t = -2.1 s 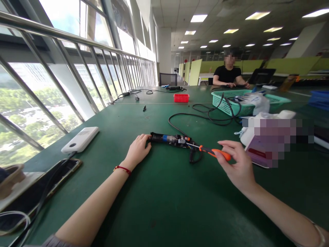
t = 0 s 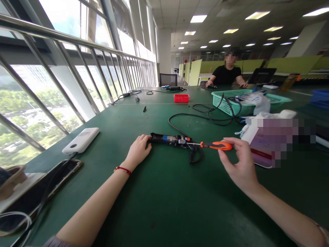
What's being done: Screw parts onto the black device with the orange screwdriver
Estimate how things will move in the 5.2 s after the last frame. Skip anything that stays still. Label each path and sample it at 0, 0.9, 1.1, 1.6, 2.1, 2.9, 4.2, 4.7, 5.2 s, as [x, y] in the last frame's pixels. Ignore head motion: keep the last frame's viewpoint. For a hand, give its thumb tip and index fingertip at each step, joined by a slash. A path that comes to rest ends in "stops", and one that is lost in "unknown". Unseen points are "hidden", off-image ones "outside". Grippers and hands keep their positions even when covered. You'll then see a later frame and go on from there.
orange and black screwdriver: [216, 145] [214, 155] [214, 149] [214, 155] [214, 152] [214, 151] [213, 154] [213, 154] [214, 151]
right hand: [219, 152]/[223, 141] [216, 155]/[216, 149] [217, 155]/[219, 145] [215, 156]/[216, 148] [217, 155]/[218, 146] [216, 156]/[219, 146] [214, 157]/[216, 149] [215, 157]/[215, 153] [215, 156]/[217, 147]

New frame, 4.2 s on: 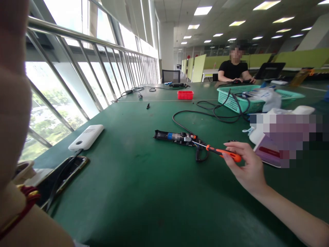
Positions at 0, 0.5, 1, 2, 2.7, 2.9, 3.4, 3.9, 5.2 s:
orange and black screwdriver: [222, 152] [222, 152] [223, 149] [221, 156] [221, 149] [223, 156] [224, 157] [220, 153] [208, 125]
right hand: [223, 155]/[225, 147] [224, 156]/[224, 151] [225, 155]/[227, 145] [220, 158]/[220, 148] [222, 157]/[225, 143] [221, 156]/[220, 145] [221, 157]/[215, 155] [219, 158]/[213, 152] [211, 127]/[211, 117]

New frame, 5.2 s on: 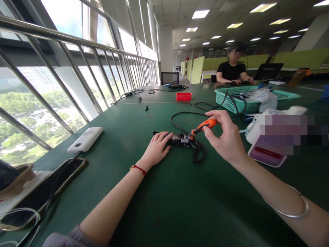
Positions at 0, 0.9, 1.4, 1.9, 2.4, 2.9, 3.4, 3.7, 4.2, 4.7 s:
orange and black screwdriver: [203, 126] [207, 134] [197, 182] [190, 192] [190, 191] [204, 154] [206, 150] [206, 151] [206, 150] [207, 146]
black corded device: [174, 139] [175, 139] [175, 140] [118, 141] [107, 140] [139, 139] [176, 142] stops
left hand: [169, 146]/[173, 134] [171, 144]/[173, 134] [173, 145]/[170, 139] [120, 146]/[111, 147] [106, 145]/[98, 143] [136, 143]/[134, 140] [160, 135]/[163, 130] [121, 143]/[132, 134] [128, 144]/[133, 145] [182, 166]/[182, 168]
right hand: [205, 128]/[205, 119] [201, 132]/[201, 125] [197, 187]/[187, 187] [191, 205]/[181, 206] [191, 202]/[182, 205] [201, 161]/[192, 155] [202, 154]/[196, 148] [201, 155]/[194, 149] [203, 155]/[195, 149] [205, 157]/[197, 145]

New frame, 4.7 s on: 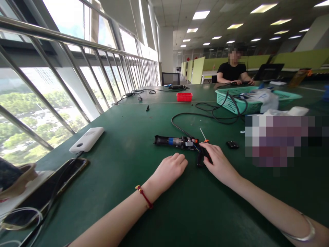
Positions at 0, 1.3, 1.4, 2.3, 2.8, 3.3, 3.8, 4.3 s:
orange and black screwdriver: [208, 146] [202, 146] [202, 146] [209, 148] [223, 166] [221, 162] stops
left hand: [183, 167]/[184, 168] [178, 148]/[183, 143] [178, 149]/[184, 144] [189, 150]/[189, 150] [175, 151]/[173, 136] stops
right hand: [206, 157]/[198, 145] [202, 161]/[192, 151] [201, 161]/[192, 151] [203, 160]/[198, 145] [217, 167]/[215, 162] [215, 162]/[214, 161] [215, 161]/[214, 161] [222, 159]/[213, 159]

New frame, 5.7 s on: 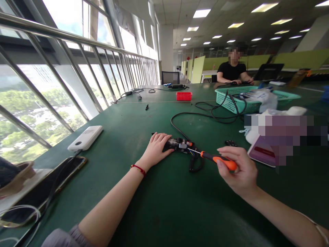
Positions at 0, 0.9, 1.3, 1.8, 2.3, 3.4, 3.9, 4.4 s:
right hand: [217, 161]/[219, 153] [218, 162]/[223, 151] [217, 162]/[224, 150] [215, 161]/[223, 150] [219, 160]/[220, 149] [224, 159]/[222, 152] [223, 160]/[224, 149] [221, 162]/[222, 152]

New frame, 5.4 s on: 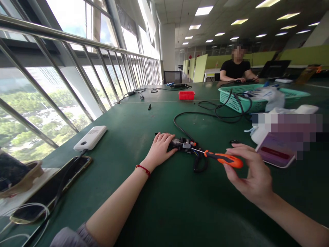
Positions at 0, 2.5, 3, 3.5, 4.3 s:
orange and black screwdriver: [222, 158] [224, 160] [220, 170] [210, 185] [208, 186]
black corded device: [177, 143] [175, 143] [178, 143] [176, 145] [119, 132]
right hand: [225, 164]/[227, 154] [223, 162]/[223, 157] [212, 176]/[204, 164] [208, 200]/[201, 188] [207, 202]/[197, 188]

